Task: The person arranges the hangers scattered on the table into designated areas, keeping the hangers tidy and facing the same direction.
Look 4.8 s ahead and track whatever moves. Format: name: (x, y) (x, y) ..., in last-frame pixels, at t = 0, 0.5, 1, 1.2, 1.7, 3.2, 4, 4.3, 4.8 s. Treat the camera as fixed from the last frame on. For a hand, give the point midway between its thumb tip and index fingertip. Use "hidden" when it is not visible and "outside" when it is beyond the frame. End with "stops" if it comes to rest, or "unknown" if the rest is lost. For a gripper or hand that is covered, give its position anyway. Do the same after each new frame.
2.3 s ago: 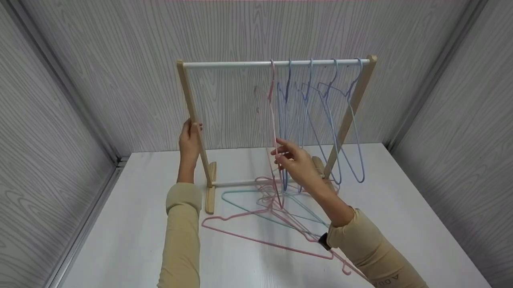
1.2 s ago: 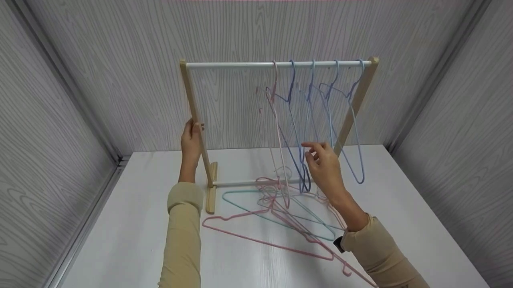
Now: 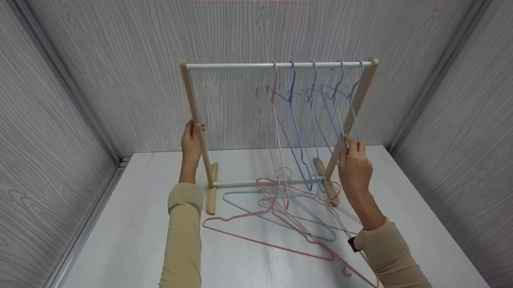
right hand: (341, 139) (339, 138) (316, 146) (318, 147) (319, 153) (323, 153) (316, 158) (312, 181) (313, 206)

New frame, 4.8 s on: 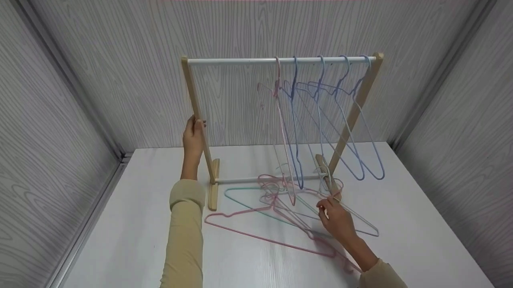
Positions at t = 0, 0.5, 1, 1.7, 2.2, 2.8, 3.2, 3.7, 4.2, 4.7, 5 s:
pink clothes hanger: (319, 224) (319, 224) (324, 222) (312, 215) (305, 213) (302, 213) (301, 212) (300, 214) (297, 213) (280, 213) (267, 215)
right hand: (315, 202) (334, 209) (335, 210) (332, 207) (328, 213) (333, 217) (332, 218) (333, 219) (330, 216) (308, 218) (294, 220)

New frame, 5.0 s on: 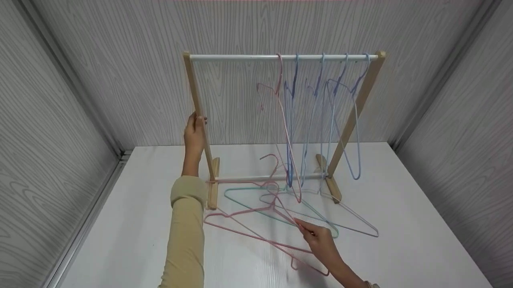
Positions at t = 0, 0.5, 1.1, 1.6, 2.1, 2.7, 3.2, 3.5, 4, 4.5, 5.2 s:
pink clothes hanger: (268, 211) (259, 213) (263, 200) (264, 164) (268, 128) stops
right hand: (294, 219) (287, 221) (283, 217) (284, 186) (290, 140) (283, 138) (274, 142) (268, 146) (267, 150) (276, 157) (297, 176)

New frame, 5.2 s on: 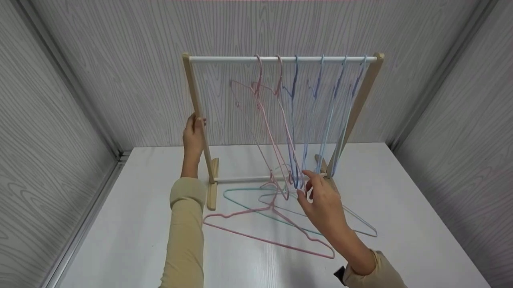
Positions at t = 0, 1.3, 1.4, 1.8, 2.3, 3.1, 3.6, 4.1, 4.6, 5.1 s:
right hand: (296, 177) (295, 173) (294, 174) (302, 176) (313, 211) (298, 225) (299, 225) (297, 224) (304, 228) (298, 222)

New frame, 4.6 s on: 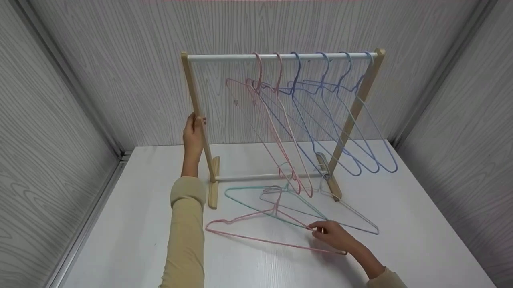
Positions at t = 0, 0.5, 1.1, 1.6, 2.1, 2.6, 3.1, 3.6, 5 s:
pink notched clothes hanger: (273, 226) (266, 218) (257, 208) (255, 186) (258, 146) (260, 124) (251, 126) stops
right hand: (306, 226) (300, 220) (288, 215) (289, 198) (293, 161) (288, 134) (274, 133) (266, 137) (265, 146)

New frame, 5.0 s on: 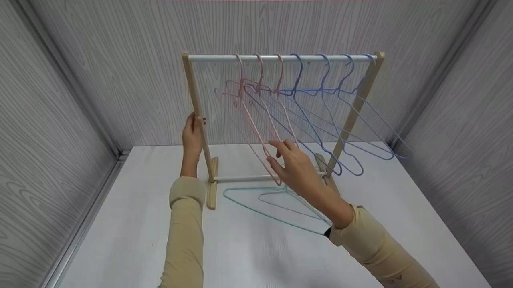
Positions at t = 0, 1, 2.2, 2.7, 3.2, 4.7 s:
teal clothes hanger: (284, 205) (284, 205) (282, 206) (282, 206) (280, 209) (251, 219)
right hand: (265, 147) (329, 203) (316, 213) (316, 210) (313, 214) (283, 216)

